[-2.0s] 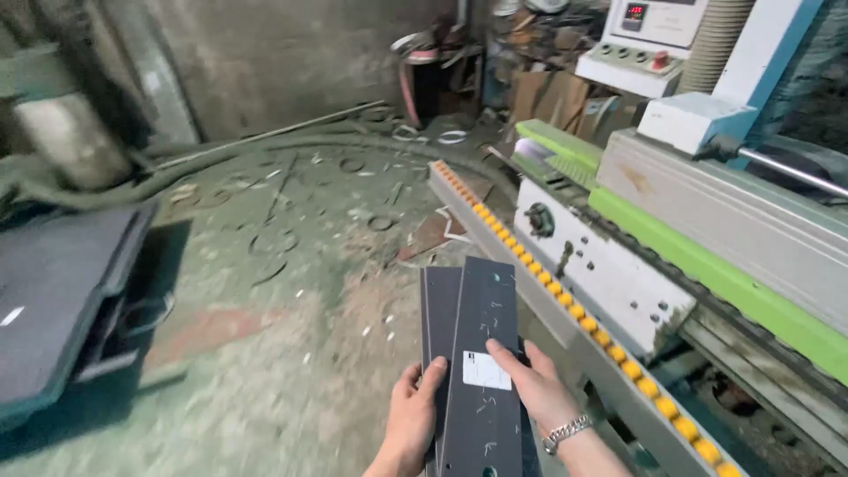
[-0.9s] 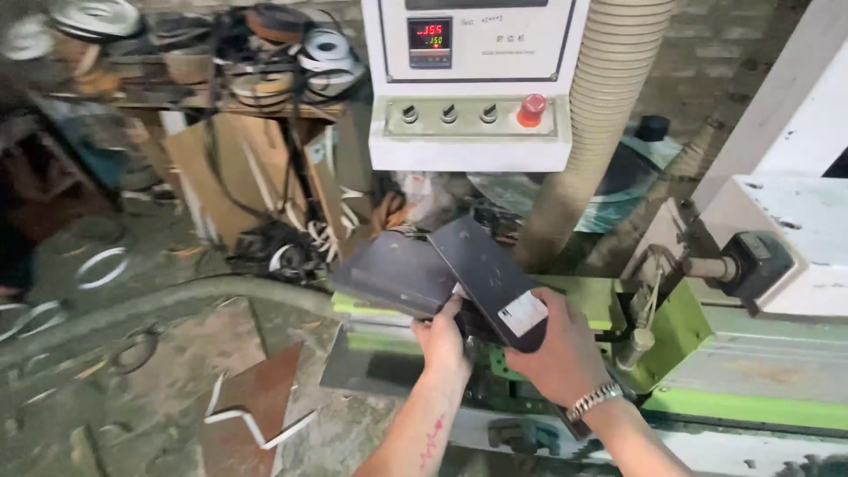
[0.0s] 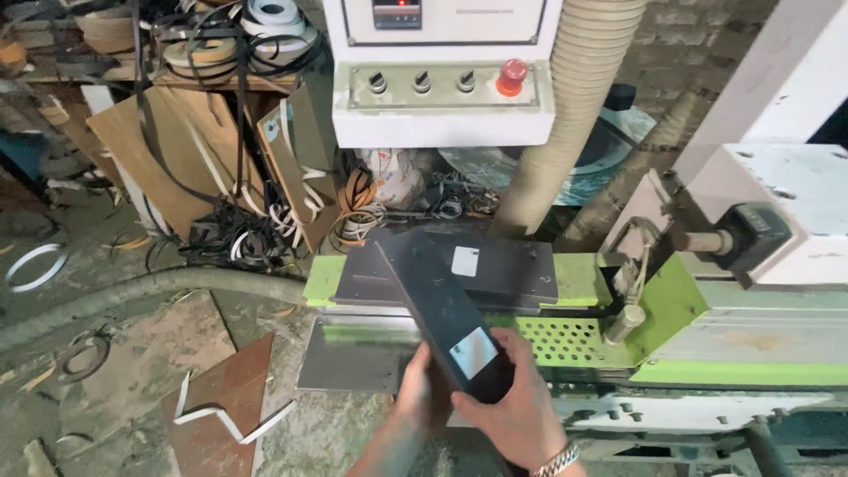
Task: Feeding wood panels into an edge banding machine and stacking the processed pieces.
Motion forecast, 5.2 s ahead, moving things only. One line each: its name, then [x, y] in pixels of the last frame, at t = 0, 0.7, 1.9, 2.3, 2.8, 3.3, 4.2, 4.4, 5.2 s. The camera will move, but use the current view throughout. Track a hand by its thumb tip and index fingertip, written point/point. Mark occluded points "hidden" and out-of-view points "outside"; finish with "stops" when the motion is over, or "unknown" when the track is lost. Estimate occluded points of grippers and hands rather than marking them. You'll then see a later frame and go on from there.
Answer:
narrow dark grey wood panel: [444, 315] [420, 403] [646, 460] [745, 471] outside outside hidden hidden hidden
dark grey labelled wood panel: [457, 268] [457, 268] [457, 268] [457, 268] [457, 268] [462, 265] [457, 260] [458, 292] [410, 423]
left hand: [436, 336]/[472, 332] [427, 420]/[420, 441] [592, 414]/[579, 440] [670, 416]/[658, 442] [718, 420]/[713, 441] [428, 270]/[422, 261] [367, 265]/[349, 252] [350, 292]/[333, 290] [381, 427]/[363, 434]
right hand: [457, 390]/[491, 337] [443, 451]/[456, 465] [618, 424]/[605, 448] [697, 430]/[683, 450] [769, 424]/[790, 415] [548, 282]/[562, 288] [566, 272]/[570, 277] [587, 272]/[594, 305] [432, 399]/[470, 391]

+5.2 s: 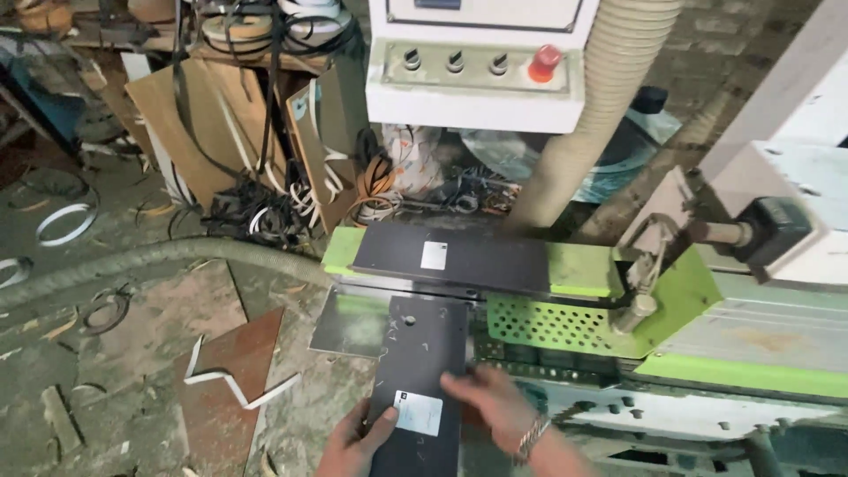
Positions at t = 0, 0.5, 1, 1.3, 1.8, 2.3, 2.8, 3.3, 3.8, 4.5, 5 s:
dark grey labelled wood panel: [421, 395] [463, 380] [497, 371] [515, 370] [549, 372] [557, 366] [592, 366] [676, 380] [847, 444] outside outside
left hand: [393, 395]/[373, 404] [441, 383]/[446, 404] [469, 390]/[457, 420] [481, 395]/[474, 420] [504, 401]/[498, 435] [504, 400]/[494, 432] [528, 409]/[521, 445] [590, 418]/[579, 452] [698, 425]/[700, 470] [640, 386]/[637, 414] [435, 265]/[447, 289]
right hand: [444, 375]/[480, 374] [487, 384]/[487, 398] [516, 380]/[510, 405] [531, 381]/[526, 405] [558, 386]/[545, 405] [557, 388]/[546, 398] [585, 391]/[570, 411] [652, 403]/[643, 428] [751, 419]/[738, 434] [709, 437]/[706, 424] [554, 391]/[547, 386]

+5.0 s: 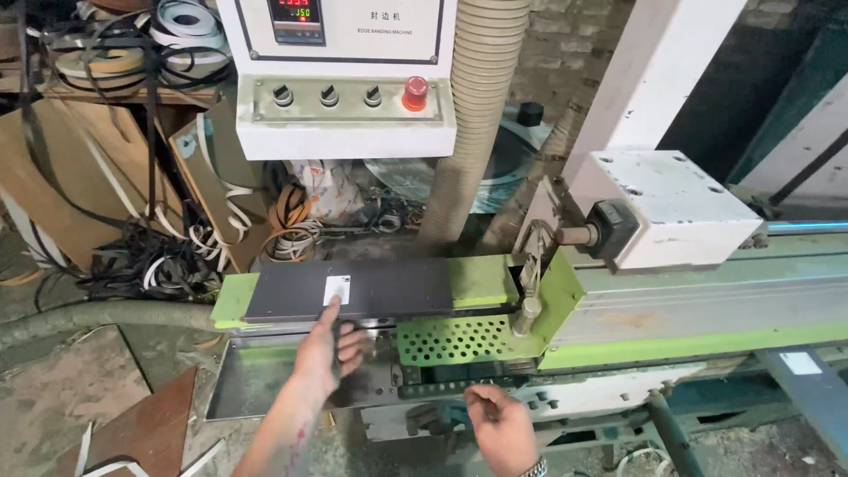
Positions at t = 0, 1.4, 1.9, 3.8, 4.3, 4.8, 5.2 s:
dark grey labelled wood panel: [351, 289] [361, 425] [358, 431] [450, 438] [456, 430] [461, 436] [471, 437]
left hand: [336, 298]/[354, 319] [336, 422]/[312, 430] [339, 425]/[339, 445] [432, 433]/[426, 467] unknown
right hand: [472, 399]/[465, 395] [376, 427]/[376, 430] [380, 428]/[397, 446] [475, 416]/[471, 438] [478, 407]/[476, 437] [483, 404]/[481, 433] [492, 400]/[487, 429]

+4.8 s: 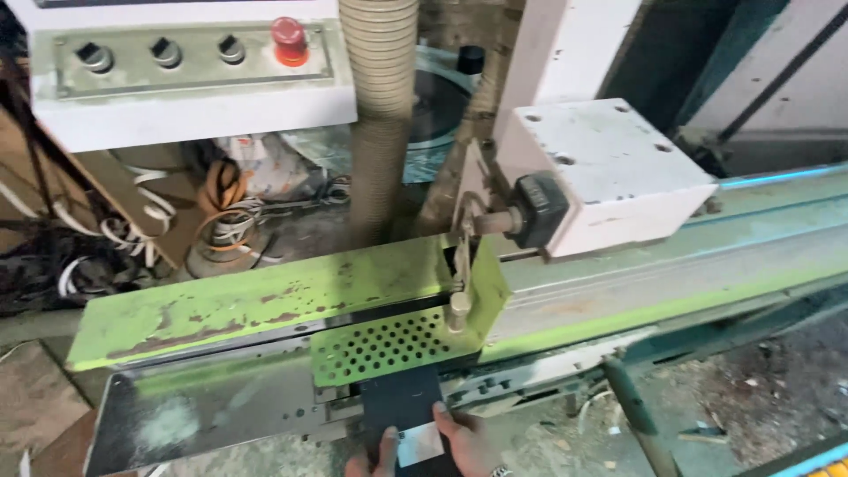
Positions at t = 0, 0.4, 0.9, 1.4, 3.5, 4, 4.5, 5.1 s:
dark grey labelled wood panel: [413, 435] [423, 435] [445, 434] [524, 409] hidden hidden hidden outside
left hand: [389, 427]/[386, 461] [403, 421]/[397, 458] [424, 418]/[413, 456] [497, 389]/[491, 419] unknown
right hand: [434, 398]/[436, 425] [442, 394]/[441, 421] [465, 390]/[477, 418] [544, 369]/[531, 391] unknown

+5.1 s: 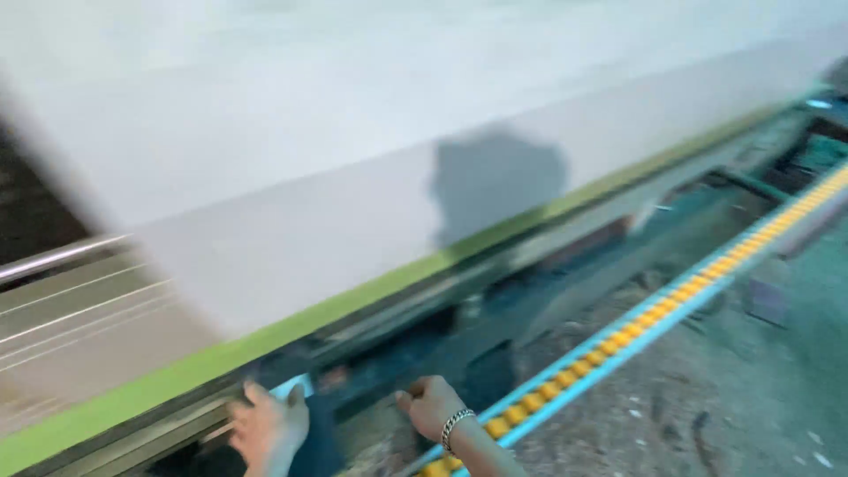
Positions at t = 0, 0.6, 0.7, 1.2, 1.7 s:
left hand: [296, 384]/[245, 386] [759, 260]/[752, 263] [804, 239]/[799, 244] [847, 182]/[847, 184] [835, 128]/[811, 141]
right hand: [395, 395]/[405, 408] [795, 270]/[789, 282] [830, 249]/[822, 260] outside outside

